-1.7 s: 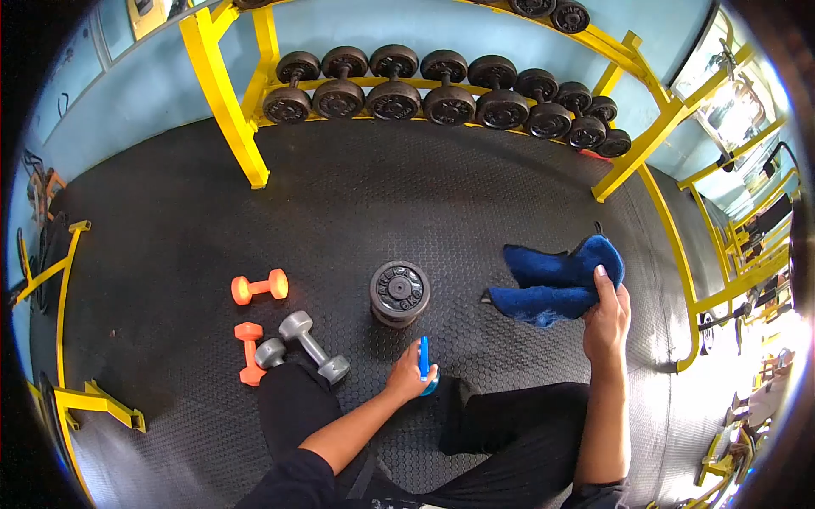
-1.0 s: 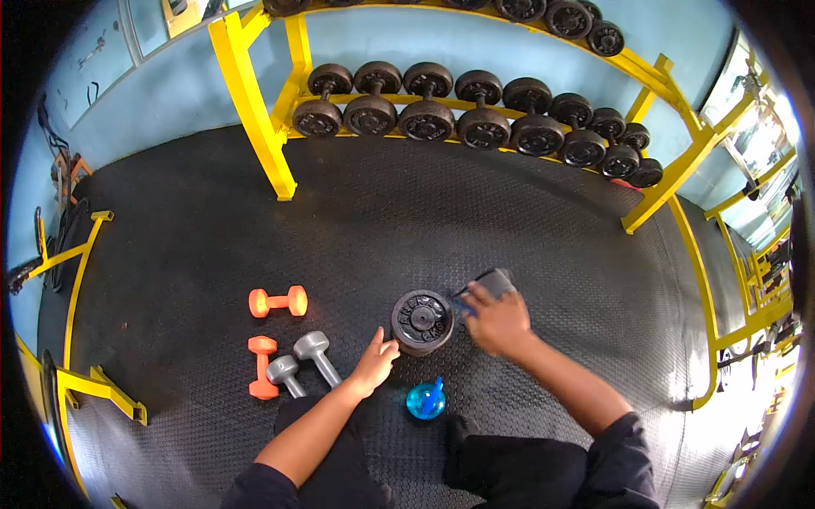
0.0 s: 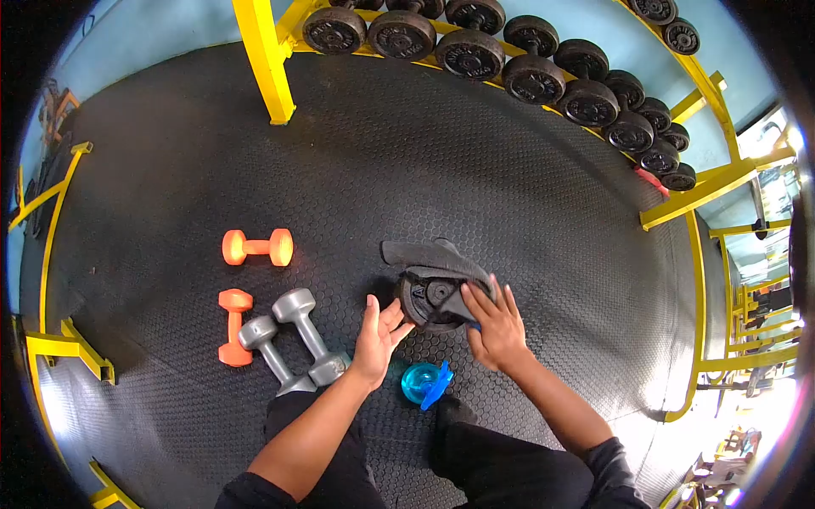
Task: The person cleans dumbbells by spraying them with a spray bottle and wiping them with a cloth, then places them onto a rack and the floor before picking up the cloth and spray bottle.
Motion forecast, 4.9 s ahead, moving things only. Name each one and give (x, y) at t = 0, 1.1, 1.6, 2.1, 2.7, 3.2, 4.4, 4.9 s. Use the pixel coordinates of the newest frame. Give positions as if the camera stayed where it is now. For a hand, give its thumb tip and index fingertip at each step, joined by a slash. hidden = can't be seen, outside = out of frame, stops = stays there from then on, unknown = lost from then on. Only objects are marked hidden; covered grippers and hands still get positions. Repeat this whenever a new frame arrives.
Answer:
blue and gray cloth: (446, 270) (461, 284) (446, 278) (517, 325) (542, 368) (532, 340) (482, 316) (475, 338)
black dumbbell: (430, 299) (430, 299) (430, 299) (445, 291) (498, 305) stops
left hand: (366, 298)/(407, 298) (339, 297)/(351, 288) (348, 297)/(351, 287) (419, 307)/(407, 289) (537, 321)/(526, 301) (481, 267)/(471, 255) stops
right hand: (470, 330)/(467, 287) (440, 337)/(448, 303) (424, 353)/(418, 333) (542, 348)/(530, 348) (573, 385)/(560, 377) (522, 359)/(504, 351) (468, 330)/(459, 336) (487, 332)/(476, 322)

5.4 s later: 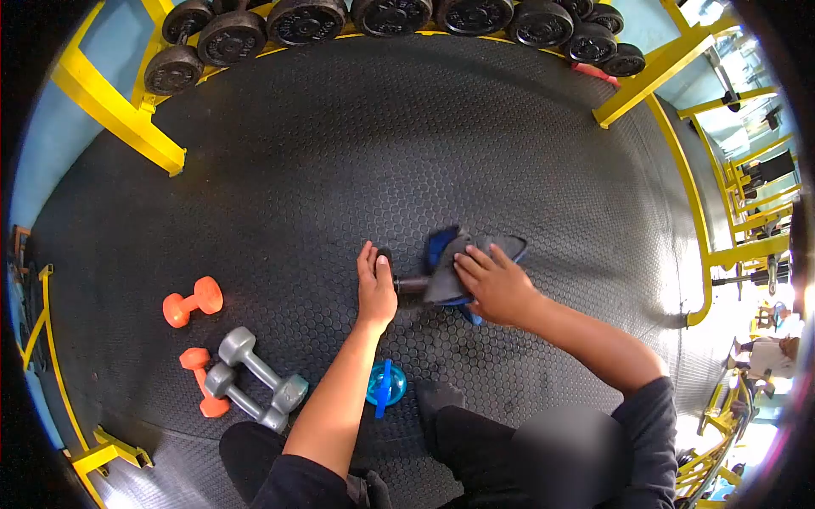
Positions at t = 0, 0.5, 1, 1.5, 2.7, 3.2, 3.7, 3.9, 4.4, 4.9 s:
blue and gray cloth: (461, 265) (468, 261) (469, 297) (408, 277) (403, 295) (430, 349) (438, 349) stops
black dumbbell: (415, 282) (415, 282) (425, 280) (434, 273) (433, 279) (430, 283) (430, 280) (446, 311) (679, 471) hidden
left hand: (382, 256)/(370, 242) (380, 253)/(364, 239) (380, 252)/(365, 240) (379, 253)/(377, 240) (383, 256)/(384, 244) (382, 258)/(381, 243) (314, 393)/(306, 358) (328, 416)/(323, 384) unknown
right hand: (464, 302)/(458, 269) (452, 287)/(452, 267) (448, 328)/(450, 309) (426, 277)/(426, 247) (410, 286)/(406, 270) (437, 353)/(427, 318) (413, 300)/(414, 284) (427, 324)/(433, 311) outside/(668, 480) unknown

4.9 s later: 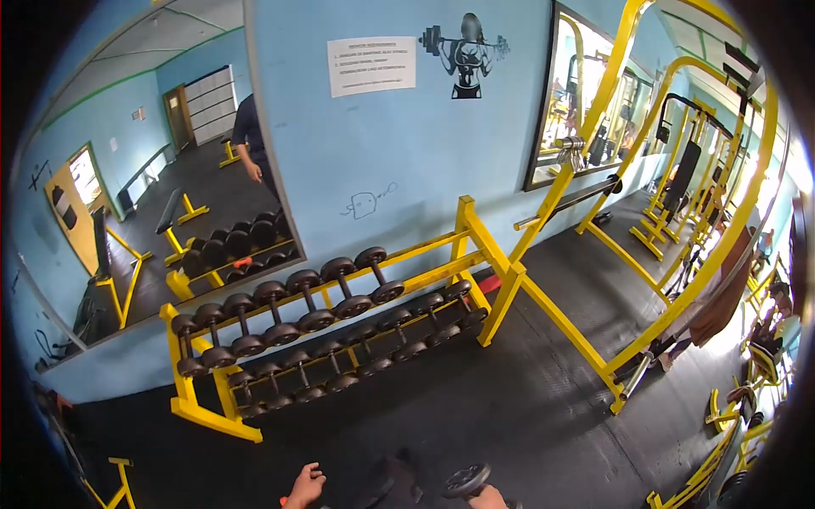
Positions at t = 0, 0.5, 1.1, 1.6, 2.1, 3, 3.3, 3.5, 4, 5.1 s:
black dumbbell: (479, 491) (458, 378) (420, 263) (413, 271) (412, 269) stops
left hand: (324, 481)/(317, 470) (324, 396)/(320, 395) (348, 324)/(339, 326) (362, 322)/(355, 329) (367, 334)/(362, 338) outside outside outside outside outside
right hand: (471, 501)/(477, 496) (443, 376)/(450, 372) (406, 257)/(410, 262) (400, 263)/(407, 267) (399, 262)/(405, 264) (412, 374)/(411, 373) (438, 396)/(438, 398) (406, 416)/(412, 416) (263, 473)/(265, 471) outside

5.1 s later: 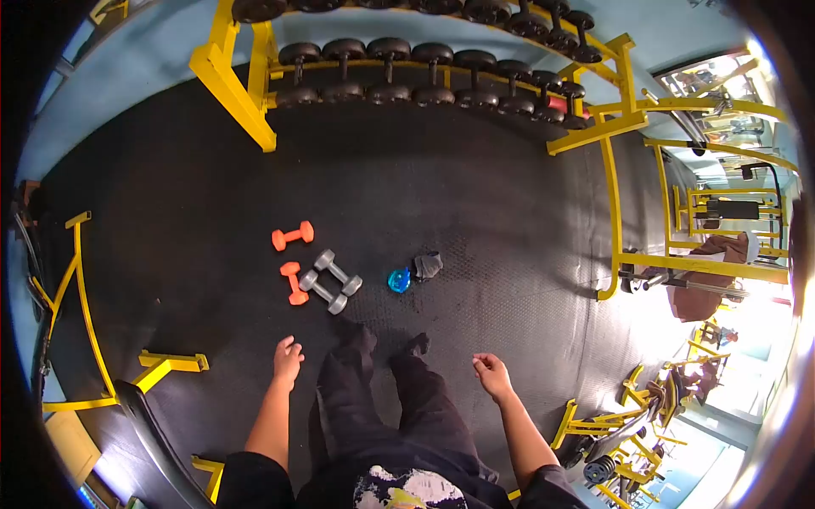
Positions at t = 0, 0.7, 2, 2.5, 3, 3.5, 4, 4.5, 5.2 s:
blue and gray cloth: (427, 266) (423, 266) (443, 261) (403, 276) (437, 250) (431, 261) (417, 285) (392, 301) (397, 268)
larger gray dumbbell: (337, 272) (339, 273) (373, 303) (378, 299) (377, 296) (385, 293) (384, 298) (390, 314) (376, 295)
left hand: (298, 346)/(293, 338) (340, 272)/(322, 274) (384, 300)/(372, 290) (388, 297)/(375, 287) (388, 295)/(375, 284) (395, 293)/(383, 283) (394, 299)/(384, 289) (399, 313)/(394, 303) (384, 290)/(379, 283)
right hand: (474, 361)/(474, 360) (422, 268)/(430, 255) (470, 274)/(463, 266) (418, 278)/(421, 281) (442, 269)/(442, 262) (451, 255)/(446, 255) (429, 292)/(427, 272) (398, 312)/(391, 298) (400, 295)/(396, 285)

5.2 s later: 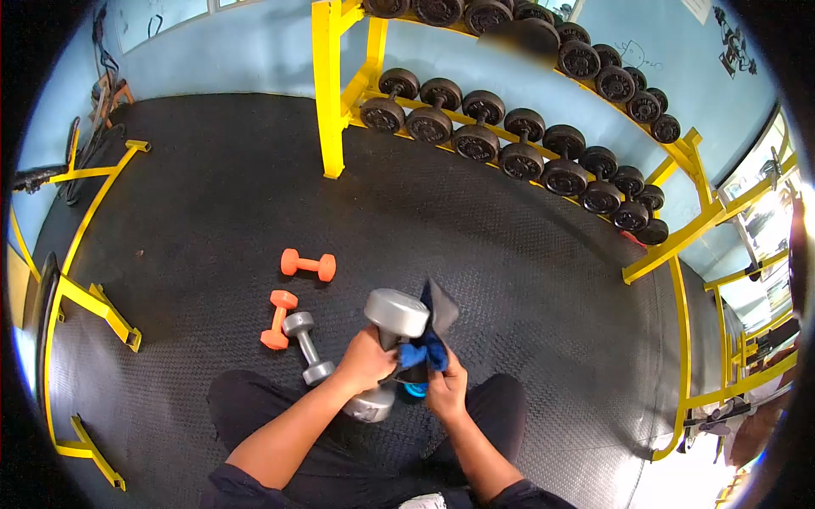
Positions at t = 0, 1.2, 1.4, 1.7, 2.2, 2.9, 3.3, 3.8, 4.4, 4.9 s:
blue and gray cloth: (433, 333) (388, 361) (393, 366) (441, 360) (488, 341) (429, 375) (413, 315) (436, 318) (425, 371) (394, 321)
larger gray dumbbell: (385, 351) (356, 324) (357, 319) (402, 320) (430, 343) (443, 319) (429, 333) (409, 354) (391, 328) (410, 318)
left hand: (400, 347)/(398, 333) (356, 298)/(353, 306) (352, 294)/(353, 306) (364, 313)/(396, 320) (370, 330)/(397, 346) (417, 354)/(385, 306) (413, 377)/(411, 334) (422, 386)/(416, 344) (367, 339)/(343, 302) (385, 353)/(362, 328)
right hand: (425, 366)/(425, 344) (405, 340)/(404, 331) (370, 367)/(425, 325) (467, 333)/(460, 313) (480, 342)/(478, 298) (407, 371)/(397, 365) (403, 340)/(395, 324) (419, 351)/(417, 326) (419, 374)/(413, 362) (399, 323)/(388, 326)

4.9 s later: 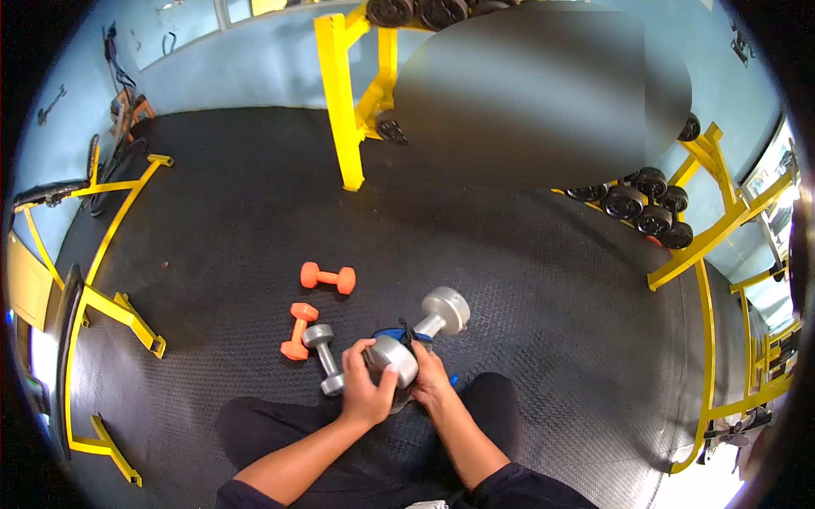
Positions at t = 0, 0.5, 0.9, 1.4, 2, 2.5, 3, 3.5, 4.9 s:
blue and gray cloth: (405, 337) (442, 283) (421, 234) (396, 204) (395, 206) (403, 202) (504, 324) (455, 356) (412, 363)
larger gray dumbbell: (420, 335) (446, 276) (412, 203) (380, 174) stops
smaller gray dumbbell: (326, 359) (326, 359) (326, 359) (326, 359) (326, 359) (326, 359) (326, 359) (327, 358) (352, 384)
left hand: (391, 370)/(370, 345) (394, 309)/(358, 292) (409, 303)/(364, 295) (407, 299)/(363, 298) (407, 299)/(363, 298) (409, 300)/(367, 296) (395, 300)/(374, 287) (333, 373)/(335, 369) (379, 384)/(374, 370)
right hand: (409, 339)/(400, 341) (432, 283)/(435, 288) (404, 205)/(408, 211) (375, 175)/(384, 180) (373, 171)/(379, 176) (410, 191)/(409, 192) (547, 332)/(542, 325) (487, 378)/(471, 359) (391, 358)/(386, 342)

